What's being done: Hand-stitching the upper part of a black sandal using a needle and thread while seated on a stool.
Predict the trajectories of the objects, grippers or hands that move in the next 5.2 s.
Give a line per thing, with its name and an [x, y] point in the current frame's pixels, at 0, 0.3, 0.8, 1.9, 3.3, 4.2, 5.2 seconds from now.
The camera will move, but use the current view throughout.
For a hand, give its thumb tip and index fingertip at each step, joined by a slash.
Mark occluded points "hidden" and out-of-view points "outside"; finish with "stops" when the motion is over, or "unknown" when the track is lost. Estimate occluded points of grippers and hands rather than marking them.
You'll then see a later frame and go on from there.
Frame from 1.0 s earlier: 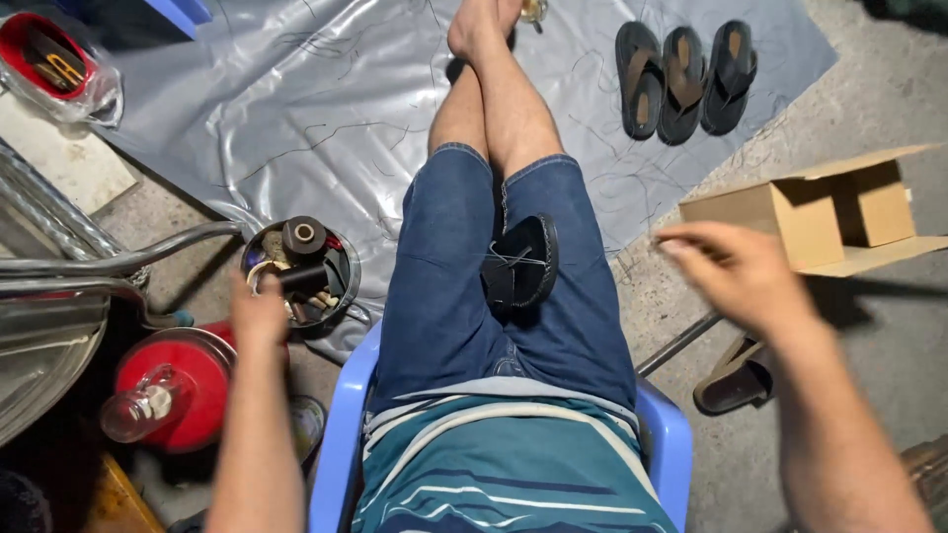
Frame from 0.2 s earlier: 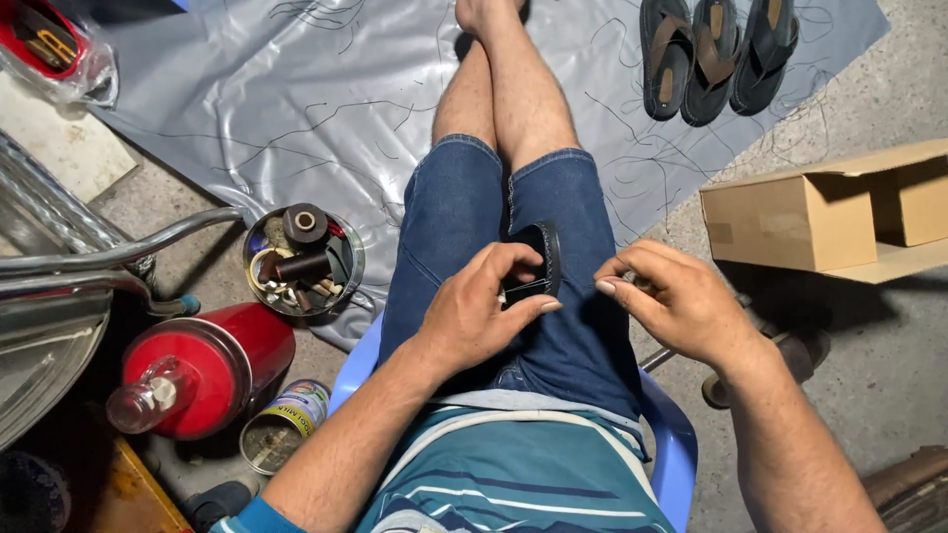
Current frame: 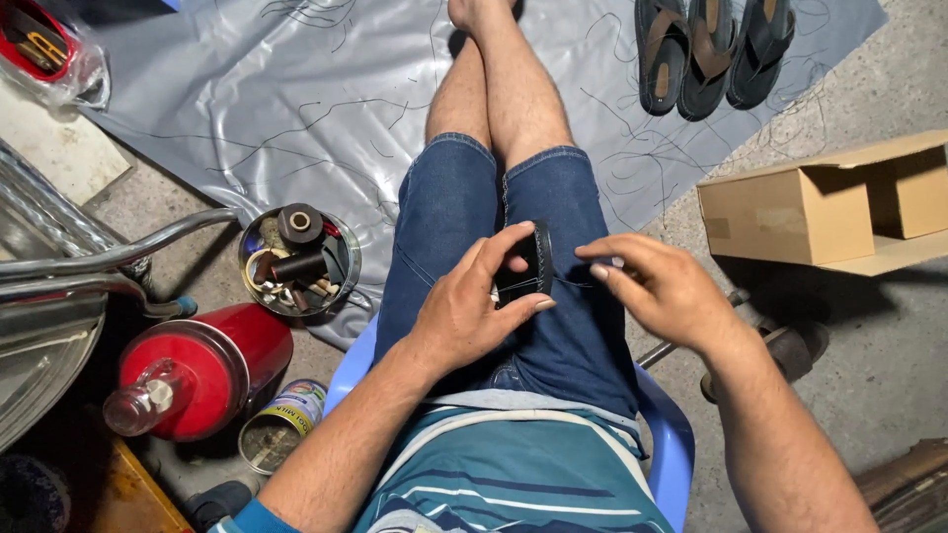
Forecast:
black sandal: [527, 264] [526, 264] [531, 258] [533, 261] [528, 259] [526, 256] [542, 245]
stitching needle with thread: [595, 266] [618, 281] [613, 283] [605, 277] [592, 287] [624, 244] [593, 256]
left hand: [546, 308]/[528, 226] [545, 301]/[528, 217] [549, 299]/[531, 213] [554, 300]/[548, 214] [547, 291]/[531, 261] [548, 292]/[538, 268] [581, 267]/[580, 258]
right hand: [592, 275]/[578, 261] [598, 295]/[581, 284] [597, 292]/[589, 277] [625, 280]/[616, 271] [604, 297]/[601, 290] [660, 284]/[632, 241] [631, 276]/[596, 248]

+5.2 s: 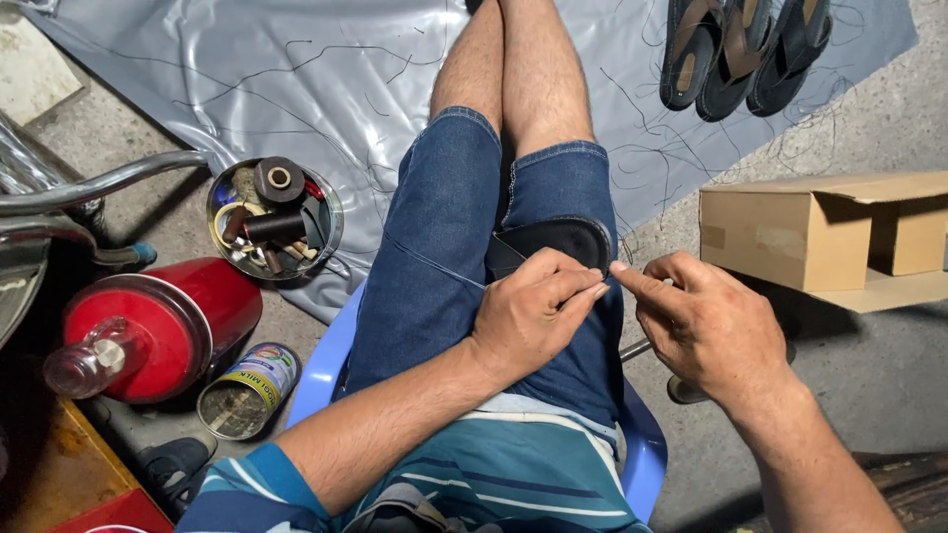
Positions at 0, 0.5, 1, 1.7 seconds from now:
black sandal: [554, 252] [546, 248] [553, 261] [559, 276]
left hand: [598, 288]/[598, 277] [589, 288]/[588, 278] [536, 296]/[535, 294] [583, 278]/[607, 255]
right hand: [645, 299]/[615, 266] [631, 282]/[607, 267] [626, 294]/[605, 266] [657, 333]/[615, 274]

